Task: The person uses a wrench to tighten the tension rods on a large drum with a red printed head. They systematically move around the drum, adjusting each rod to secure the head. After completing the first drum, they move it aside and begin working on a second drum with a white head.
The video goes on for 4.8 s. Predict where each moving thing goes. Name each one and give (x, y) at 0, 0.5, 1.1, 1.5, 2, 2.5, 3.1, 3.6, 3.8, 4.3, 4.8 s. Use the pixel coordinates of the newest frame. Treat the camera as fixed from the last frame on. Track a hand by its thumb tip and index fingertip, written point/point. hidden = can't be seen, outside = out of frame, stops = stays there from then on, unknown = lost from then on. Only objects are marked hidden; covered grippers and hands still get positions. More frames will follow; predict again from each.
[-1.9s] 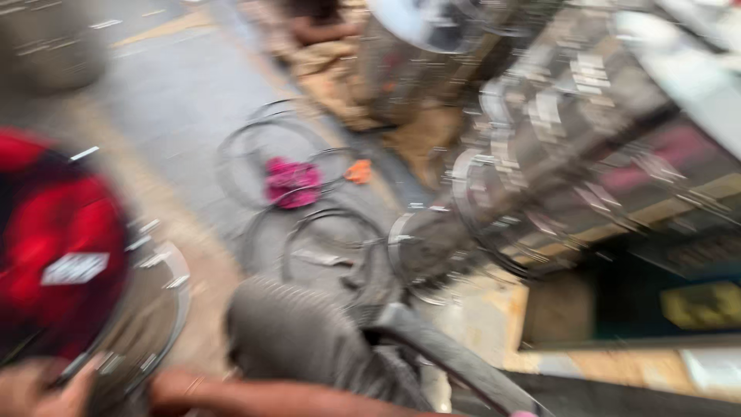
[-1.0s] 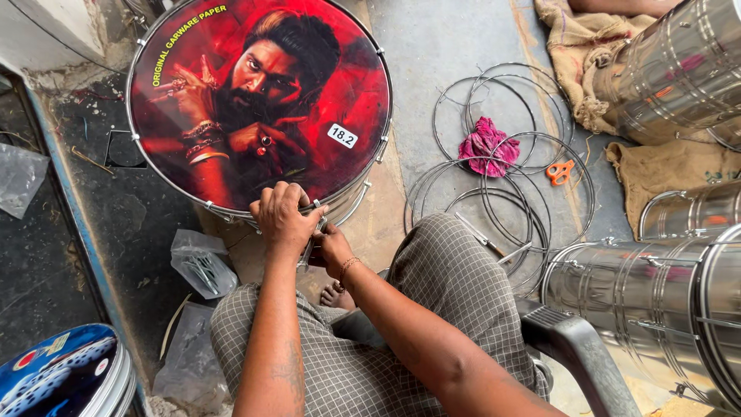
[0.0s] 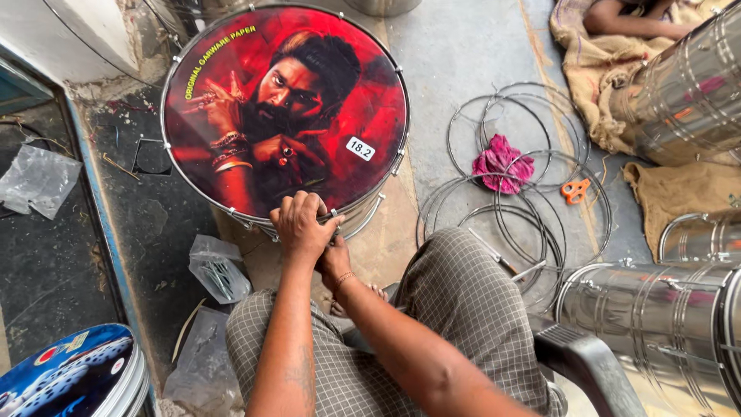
small metal wrench: (333, 236) (346, 236) (339, 254) (342, 242) (346, 229) (332, 250) (350, 231) (351, 235) (351, 237) (352, 241) (338, 251)
right hand: (324, 238)/(320, 236) (352, 240)/(354, 240) (337, 263)/(337, 261) (315, 241)/(314, 235) (358, 238)/(358, 240) (323, 258)/(324, 252) (365, 235)/(368, 235) (312, 245)/(309, 239) (313, 241)/(310, 239) (350, 242)/(350, 246) (337, 259)/(334, 256)

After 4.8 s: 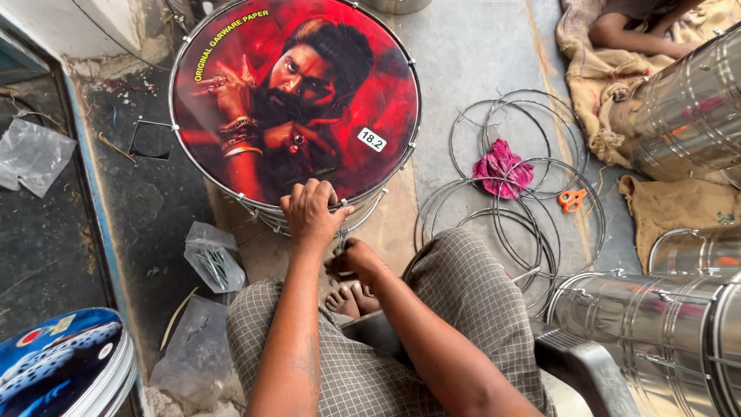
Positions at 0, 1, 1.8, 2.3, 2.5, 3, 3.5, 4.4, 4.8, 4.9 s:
small metal wrench: (340, 244) (341, 244) (357, 231) (356, 228) (355, 227) (346, 245) (358, 234) (384, 211) (398, 176) (410, 160)
left hand: (352, 209)/(331, 201) (354, 210)/(333, 202) (353, 212)/(333, 203) (354, 210)/(334, 202) (353, 213)/(334, 204) (353, 211)/(334, 203) (354, 211)/(336, 202) (206, 155)/(199, 164) (236, 196)/(244, 211) (259, 205)/(261, 220)
right hand: (339, 252)/(336, 249) (334, 247)/(331, 249) (355, 239)/(356, 242) (328, 229)/(324, 227) (362, 241)/(361, 243) (341, 250)/(340, 250) (325, 232)/(320, 227) (387, 200)/(383, 204) (394, 171)/(391, 176) (407, 162)/(404, 166)

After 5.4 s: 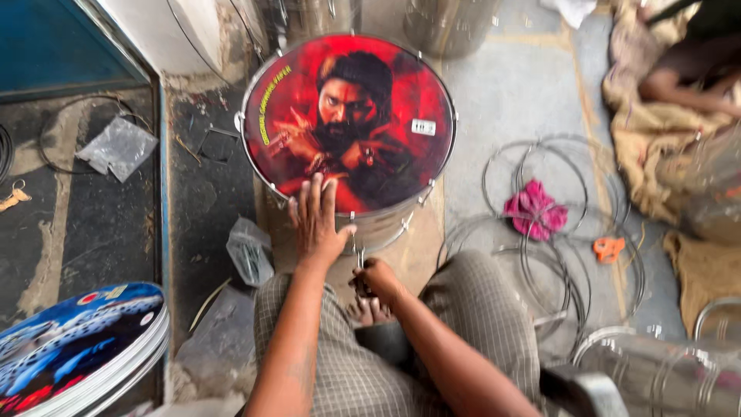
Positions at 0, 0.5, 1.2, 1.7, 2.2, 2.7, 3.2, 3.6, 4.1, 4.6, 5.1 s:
small metal wrench: (360, 264) (347, 248) (347, 249) (373, 238) (349, 245) (373, 231) (368, 236) (364, 241) (358, 246) (368, 252) (362, 244)
left hand: (355, 229)/(332, 181) (359, 224)/(339, 209) (360, 224)/(341, 211) (364, 225)/(344, 210) (363, 222)/(342, 209) (364, 219)/(345, 204) (371, 224)/(351, 210) stops
right hand: (353, 263)/(352, 265) (346, 253)/(342, 252) (329, 245)/(329, 239) (376, 247)/(381, 251) (328, 241)/(328, 231) (381, 238)/(384, 240) (338, 239)/(336, 230) (334, 252)/(335, 242) (346, 249)/(347, 245) (367, 261)/(368, 263) (355, 247)/(352, 246)

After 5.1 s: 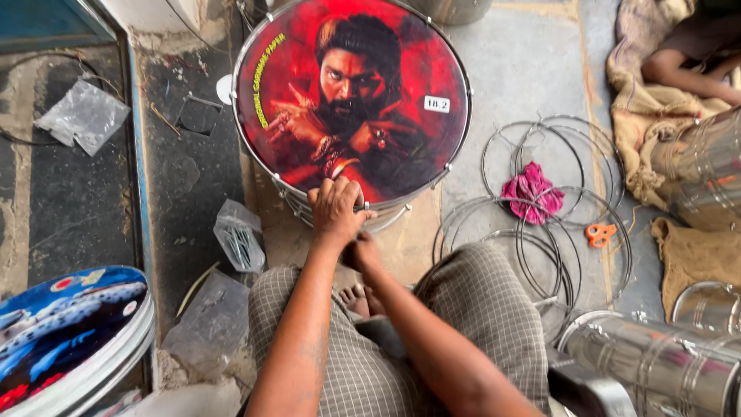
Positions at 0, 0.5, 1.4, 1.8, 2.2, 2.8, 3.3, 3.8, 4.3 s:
small metal wrench: (360, 236) (364, 252) (366, 251) (373, 244) (379, 236) (377, 242) (375, 247) (388, 240) (403, 232)
right hand: (353, 239)/(349, 238) (361, 260)/(360, 258) (363, 258)/(361, 258) (343, 235)/(341, 232) (379, 251)/(381, 252) (352, 237)/(348, 237) (370, 255)/(367, 256) (359, 241)/(353, 241) (403, 232)/(401, 244)

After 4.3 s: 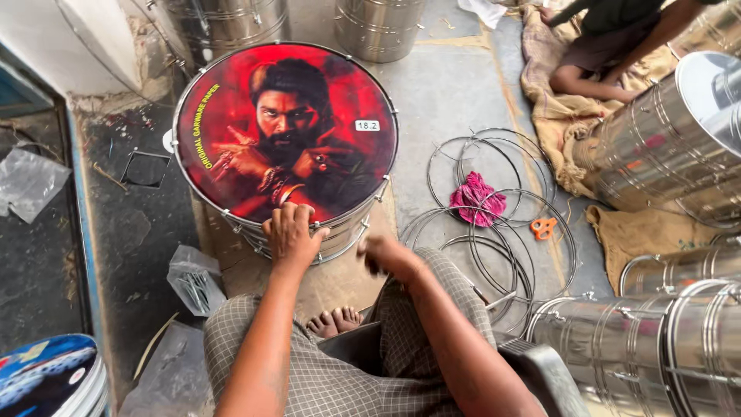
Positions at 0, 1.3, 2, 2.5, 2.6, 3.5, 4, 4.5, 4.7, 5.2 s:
large steel drum with red printed head: (286, 146) (269, 144) (269, 151) (268, 148) (273, 150) (268, 145) stops
small metal wrench: (364, 246) hidden (334, 271) (345, 243) (349, 247) (345, 249) (340, 269) (345, 242) (347, 233) (344, 240)
left hand: (328, 234)/(312, 217) (343, 222)/(326, 221) (338, 226)/(321, 225) stops
right hand: (363, 245)/(363, 257) (318, 253)/(314, 253) (327, 277)/(332, 273) (348, 249)/(352, 255) (355, 247)/(362, 251) (346, 255)/(347, 260) (336, 273)/(335, 275) (343, 256)/(342, 259) (357, 239)/(362, 240) (318, 262)/(315, 263)

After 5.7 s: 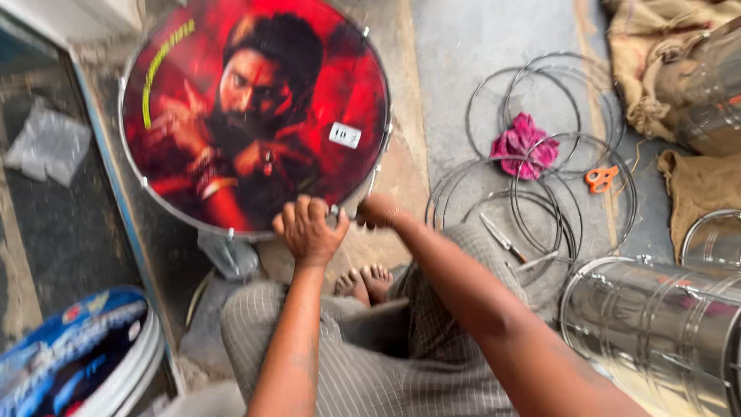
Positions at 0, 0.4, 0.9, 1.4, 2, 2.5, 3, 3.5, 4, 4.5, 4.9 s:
large steel drum with red printed head: (255, 116) (255, 135) (264, 144) (248, 148) (344, 94) (450, 42) (468, 33) (517, 30) (522, 9) (482, 5) (435, 11)
small metal wrench: (353, 217) (381, 205) (406, 161) (379, 159) (440, 168) (470, 167) (483, 164) (491, 162) (491, 161) (472, 173) hidden
left hand: (340, 207)/(322, 206) (328, 200)/(289, 185) (316, 201)/(249, 184) (159, 221)/(144, 218) (264, 119)/(226, 92) outside outside outside (561, 19)/(553, 14) outside (573, 5)/outside
right hand: (360, 220)/(363, 226) (383, 201)/(384, 207) (406, 160)/(399, 167) (370, 164)/(377, 170) (415, 165)/(436, 157) (445, 159)/(463, 152) (459, 157)/(472, 153) (469, 155)/(479, 151) (474, 155)/(481, 152) (460, 168)/(465, 162) (456, 181)/(457, 173)

